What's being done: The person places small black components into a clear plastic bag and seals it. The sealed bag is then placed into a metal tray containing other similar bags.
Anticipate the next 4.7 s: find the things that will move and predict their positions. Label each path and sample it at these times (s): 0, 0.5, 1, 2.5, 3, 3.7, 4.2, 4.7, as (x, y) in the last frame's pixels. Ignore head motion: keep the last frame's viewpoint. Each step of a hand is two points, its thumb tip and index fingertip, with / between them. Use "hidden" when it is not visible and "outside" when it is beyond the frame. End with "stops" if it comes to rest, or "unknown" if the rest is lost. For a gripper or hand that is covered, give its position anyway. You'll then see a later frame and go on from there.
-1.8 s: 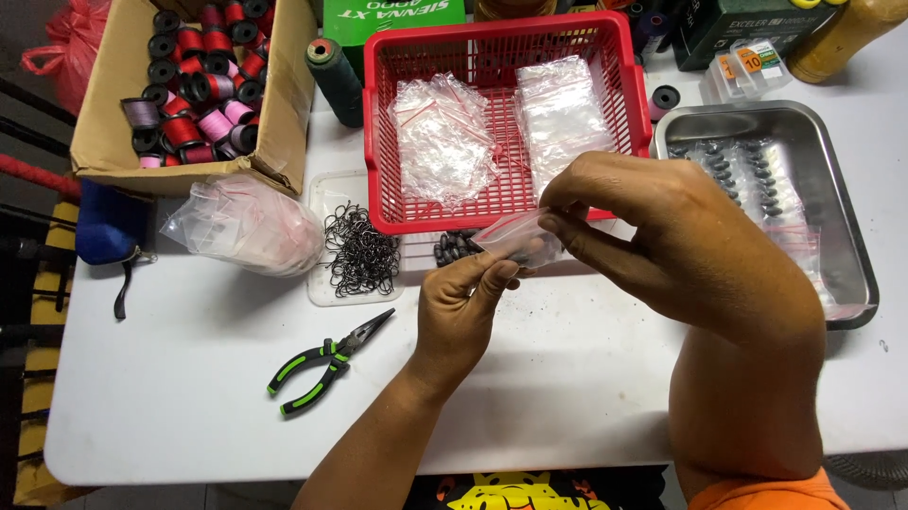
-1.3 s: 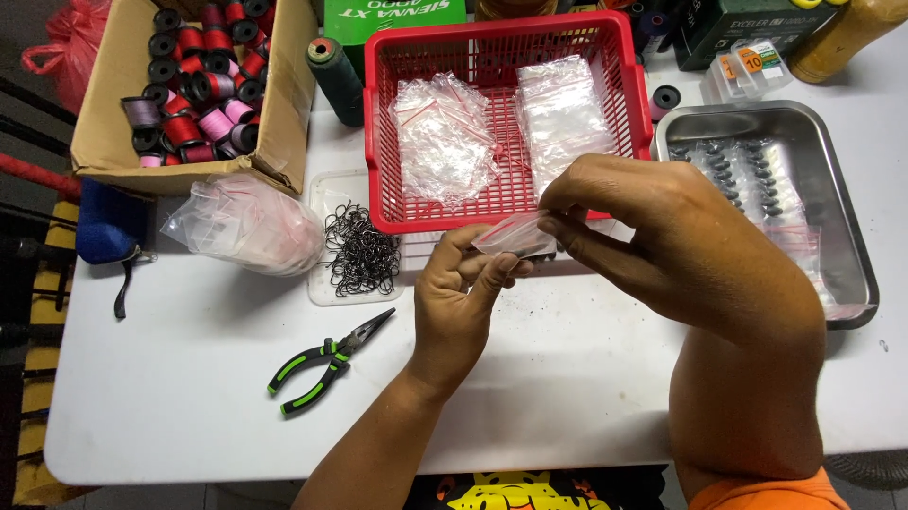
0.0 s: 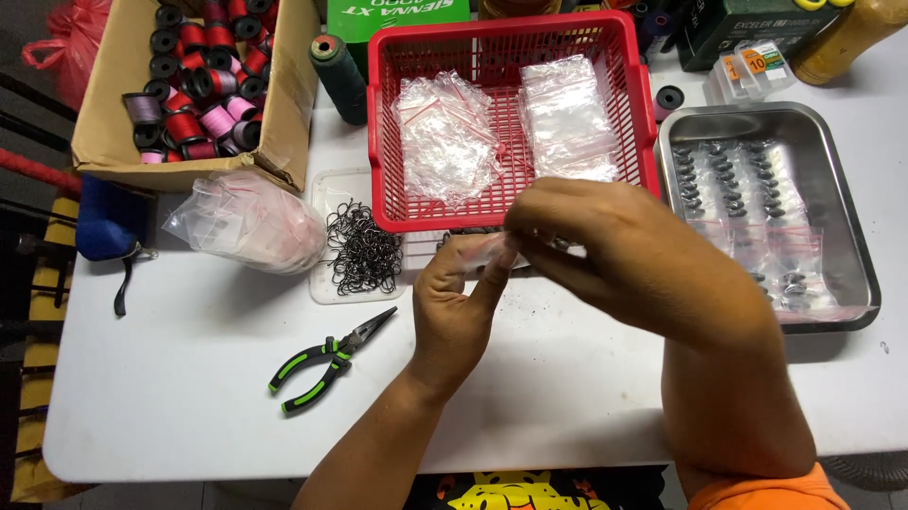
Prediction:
left hand: (508, 254)/(511, 240) (505, 252)/(513, 244) (495, 272)/(503, 277) (496, 252)/(503, 239) (495, 253)/(498, 245) (494, 253)/(491, 241) (492, 251)/(489, 245) (476, 246)/(474, 241)
right hand: (512, 255)/(526, 249) (505, 252)/(523, 251) (444, 285)/(460, 273) (515, 250)/(530, 245) (509, 254)/(523, 250) (508, 247)/(522, 251) (511, 256)/(522, 254) (503, 245)/(518, 236)

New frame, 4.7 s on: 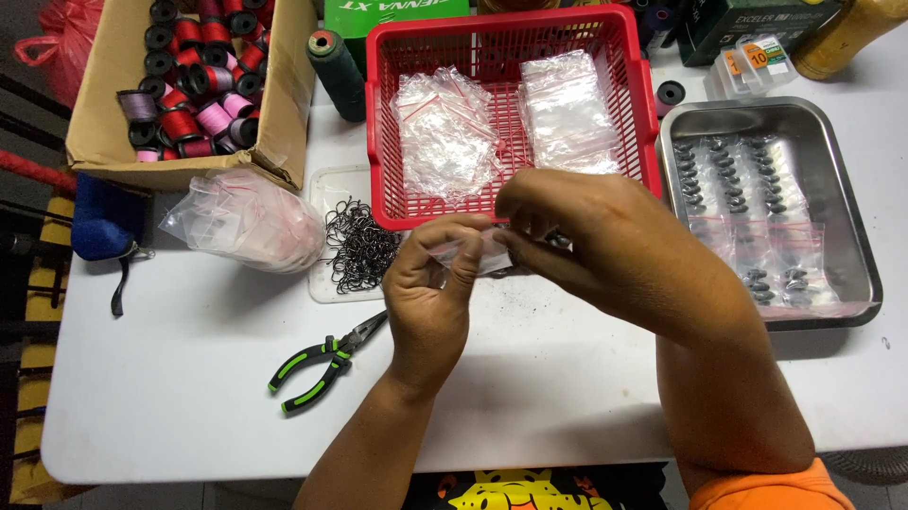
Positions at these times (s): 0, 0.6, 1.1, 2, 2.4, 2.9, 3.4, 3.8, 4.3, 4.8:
small clear zip bag with black sinker: (475, 252) (500, 221) (487, 251) (491, 251) stops
left hand: (477, 243)/(474, 238) (512, 260)/(485, 200) (479, 248)/(474, 239) (480, 251)/(477, 246) (495, 253)/(489, 244) (490, 254)/(487, 250) (489, 255)/(483, 253) (482, 253)/(475, 251) (480, 254)/(473, 251) (472, 252)/(465, 251)
right hand: (504, 241)/(520, 232) (485, 256)/(488, 200) (495, 254)/(498, 246) (493, 259)/(508, 249) (510, 254)/(518, 247) (506, 257)/(516, 251) (504, 255)/(514, 250) (511, 249)/(525, 248) (498, 253)/(508, 249) (518, 249)/(529, 244)

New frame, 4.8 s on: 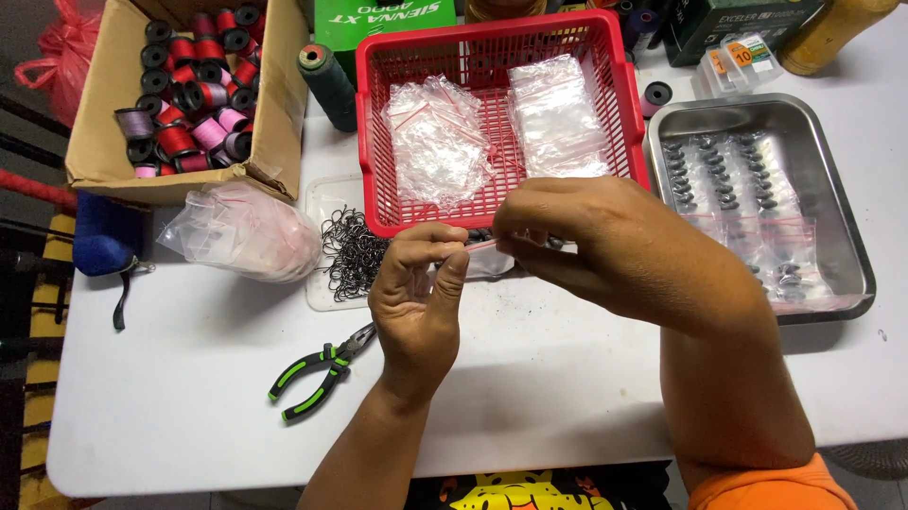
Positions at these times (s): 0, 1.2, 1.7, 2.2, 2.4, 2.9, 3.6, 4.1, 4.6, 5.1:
right hand: (503, 253)/(514, 248) (487, 254)/(495, 232) (492, 254)/(509, 251) (499, 250)/(520, 247) (499, 251)/(524, 248) (505, 247)/(531, 244) (505, 248)/(519, 245) (503, 245)/(528, 245) (500, 270)/(507, 251) (522, 248)/(536, 252)

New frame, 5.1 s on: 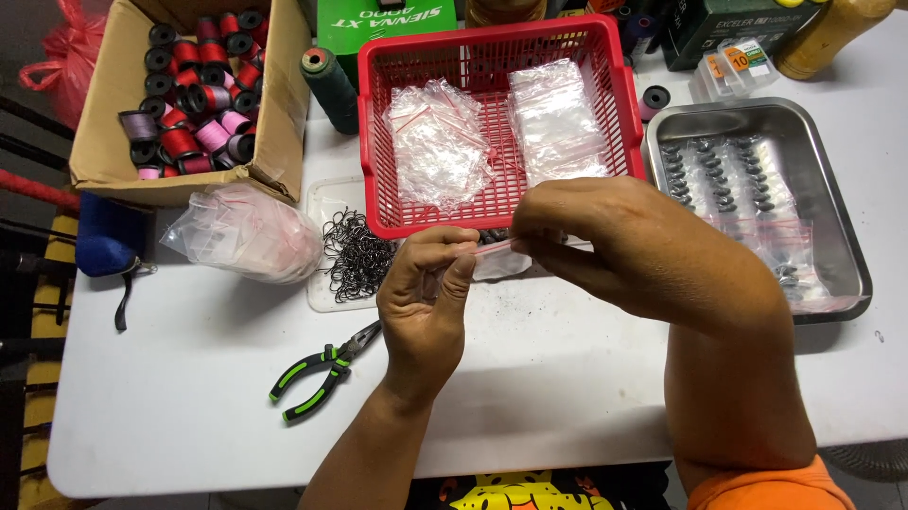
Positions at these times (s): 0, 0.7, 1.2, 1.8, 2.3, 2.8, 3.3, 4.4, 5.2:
small clear zip bag with black sinker: (498, 259) (507, 245) (493, 263) (508, 246) (528, 253) (537, 239) (591, 178) (547, 244) (529, 272)
left hand: (467, 261)/(467, 257) (528, 269)/(524, 242) (528, 273)/(530, 256) (530, 271)/(526, 241) (528, 269)/(527, 253) (536, 273)/(530, 241) (544, 278)/(537, 262) (545, 279)/(539, 272) (547, 281)/(545, 267)
right hand: (523, 248)/(536, 253) (548, 237)/(558, 241) (520, 255)/(549, 260) (538, 240)/(559, 246) (522, 266)/(557, 264) (533, 234)/(532, 226) (566, 176)/(562, 176) (542, 243)/(541, 235) (534, 253)/(524, 254)

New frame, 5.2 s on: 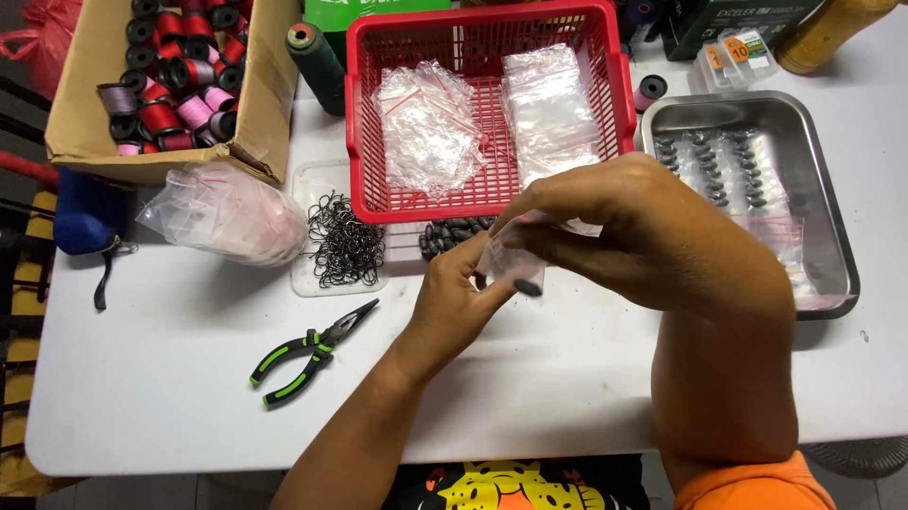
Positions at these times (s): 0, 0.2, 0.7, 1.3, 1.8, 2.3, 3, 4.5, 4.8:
small clear zip bag with black sinker: (512, 261) (499, 244) (498, 237) (493, 232) (492, 237) (497, 234) (510, 231) (727, 183) (821, 205)
left hand: (532, 271)/(531, 257) (537, 286)/(526, 262) (509, 255)/(511, 255) (503, 252)/(510, 245) (513, 261)/(517, 261) (497, 249)/(505, 242) (493, 251)/(496, 232) (508, 258)/(490, 217) (489, 327)/(484, 305)
right hand: (515, 241)/(505, 241) (510, 242)/(510, 241) (498, 241)/(514, 245) (507, 232)/(502, 235) (500, 238)/(499, 245) (497, 234)/(496, 236) (491, 256)/(485, 236) (715, 199)/(695, 195) (808, 214)/(784, 208)

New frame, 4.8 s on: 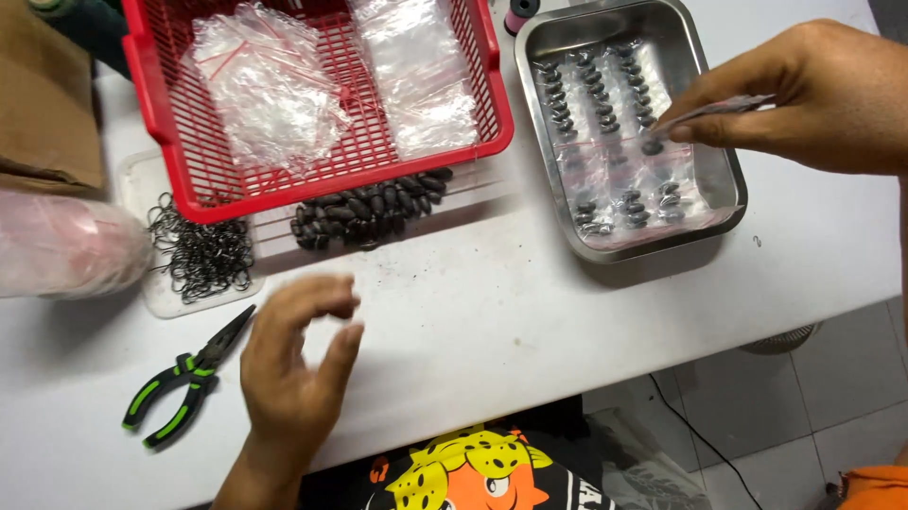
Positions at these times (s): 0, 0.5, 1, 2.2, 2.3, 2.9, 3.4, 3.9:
small clear zip bag with black sinker: (695, 119) (683, 125) (586, 173) stops
left hand: (353, 325)/(347, 300) (352, 436)/(316, 403) (357, 428)/(321, 389) (362, 442)/(327, 403) (363, 443)/(327, 402) (362, 436)/(331, 401) stops
right hand: (677, 133)/(656, 128) (679, 129)/(665, 137) (607, 167)/(593, 181) (633, 121)/(614, 85) (633, 160)/(605, 147) (600, 201)/(596, 197) (603, 203)/(604, 198) (639, 178)/(634, 169)

